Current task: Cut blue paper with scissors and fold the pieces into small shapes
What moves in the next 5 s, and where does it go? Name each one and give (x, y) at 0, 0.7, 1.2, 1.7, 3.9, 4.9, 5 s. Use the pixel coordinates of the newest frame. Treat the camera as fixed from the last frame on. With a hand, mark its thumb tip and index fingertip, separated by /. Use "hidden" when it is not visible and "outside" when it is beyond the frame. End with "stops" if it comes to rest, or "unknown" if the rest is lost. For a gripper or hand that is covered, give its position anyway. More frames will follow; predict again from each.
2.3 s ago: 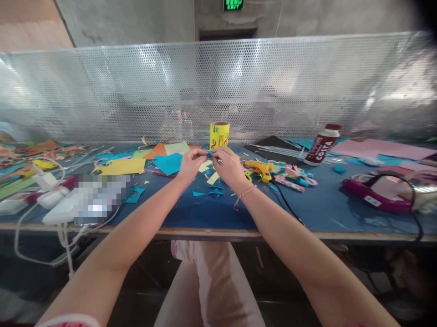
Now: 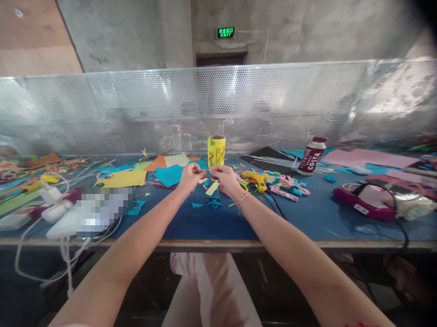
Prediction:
small blue paper piece: (207, 171) (208, 172) (196, 168) (191, 166) (192, 166) (200, 166) (202, 169)
red and yellow handled scissors: (226, 190) (226, 190) (225, 186) (220, 179) (213, 179) (223, 189) (223, 192)
left hand: (210, 173)/(199, 171) (209, 176)/(208, 176) (201, 169)/(196, 168) (194, 163)/(191, 164) (194, 162)/(192, 162) (199, 169)/(200, 164) (202, 171)/(201, 166)
right hand: (207, 169)/(209, 172) (212, 173)/(212, 179) (223, 185)/(228, 185) (209, 176)/(213, 175) (203, 182)/(211, 179) (216, 180)/(218, 177) (213, 175)/(212, 169)

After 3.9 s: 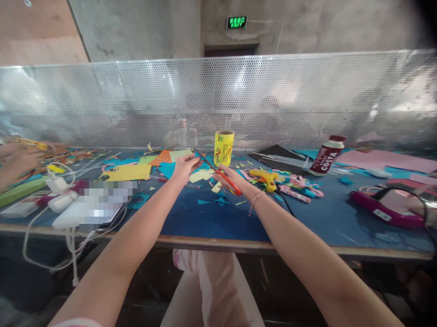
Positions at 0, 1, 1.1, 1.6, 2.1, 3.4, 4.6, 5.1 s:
small blue paper piece: (199, 161) (207, 162) (209, 165) (213, 167) (213, 169) (212, 167) (211, 165) (214, 169)
red and yellow handled scissors: (221, 175) (230, 187) stops
left hand: (201, 158)/(199, 157) (206, 165)/(207, 159) (209, 167)/(208, 162) (214, 167)/(212, 167) (214, 167)/(213, 169) (212, 164)/(211, 165) (211, 163)/(210, 164) (214, 169)/(213, 170)
right hand: (210, 178)/(218, 175) (223, 177)/(225, 174) (220, 171)/(220, 166) (217, 167)/(213, 166) (216, 168)/(215, 169) (218, 166)/(213, 165) (219, 162)/(219, 166) (213, 169)/(218, 175)

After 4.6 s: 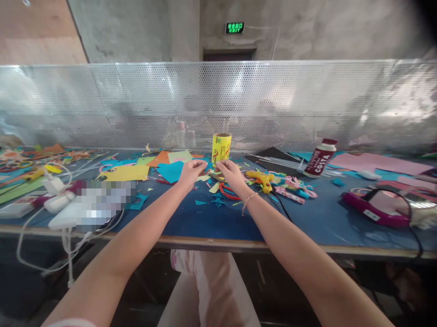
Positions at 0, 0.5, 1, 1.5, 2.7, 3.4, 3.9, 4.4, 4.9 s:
right hand: (216, 164)/(216, 167) (211, 171)/(215, 176) (212, 174)/(210, 165) (215, 167)/(214, 169) (212, 167)/(215, 169) (215, 169)/(214, 167) (217, 171)/(209, 166) (214, 170)/(214, 168) (213, 172)/(215, 169)

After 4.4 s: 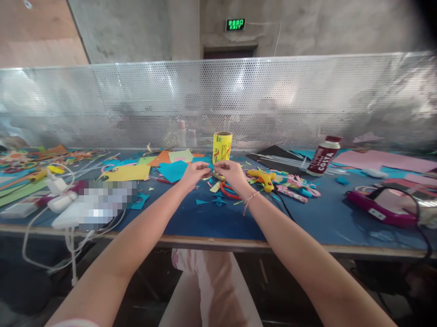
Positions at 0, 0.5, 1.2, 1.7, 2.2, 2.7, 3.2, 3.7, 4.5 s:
small blue paper piece: (212, 168) (213, 170) (212, 169) (213, 170) (213, 171) (211, 169) (203, 167) (200, 166) (200, 163)
red and yellow handled scissors: (228, 189) (228, 189) (228, 189) (228, 189) (228, 189) (228, 189) (228, 189) (230, 182) (218, 177)
left hand: (212, 169)/(210, 167) (214, 168)/(211, 169) (213, 169)/(210, 169) (212, 171)/(211, 168) (213, 171)/(211, 171) (212, 174)/(211, 174) (207, 167)/(205, 167) (202, 164)/(199, 163) (199, 160)/(197, 161)
right hand: (214, 169)/(214, 167) (214, 171)/(216, 168) (219, 160)/(217, 168) (216, 169)/(215, 170) (218, 169)/(215, 170) (216, 167)/(213, 169) (242, 175)/(248, 172) (225, 179)/(231, 182) (208, 176)/(217, 178)

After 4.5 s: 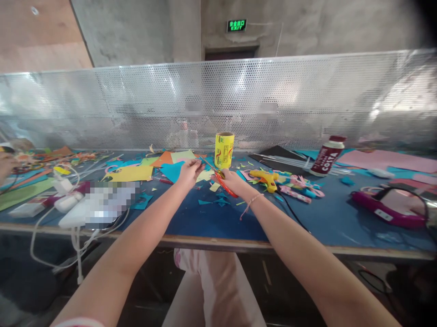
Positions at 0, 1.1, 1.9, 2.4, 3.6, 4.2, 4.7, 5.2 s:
small blue paper piece: (202, 163) (203, 164) (203, 165) (205, 165) (215, 171) (214, 172) (214, 171) (215, 168)
red and yellow handled scissors: (221, 177) (222, 178) (224, 176) (237, 181) (237, 189) stops
left hand: (202, 161)/(199, 162) (203, 161)/(200, 162) (203, 162)/(200, 163) (205, 165)/(205, 162) (216, 173)/(214, 170) (215, 174)/(213, 173) (212, 170)/(212, 170) (216, 168)/(212, 167)
right hand: (210, 176)/(219, 178) (212, 176)/(221, 177) (216, 172)/(224, 174) (231, 178)/(238, 178) (217, 171)/(216, 170) (218, 173)/(216, 174) (218, 176)/(213, 176) (216, 166)/(216, 170)

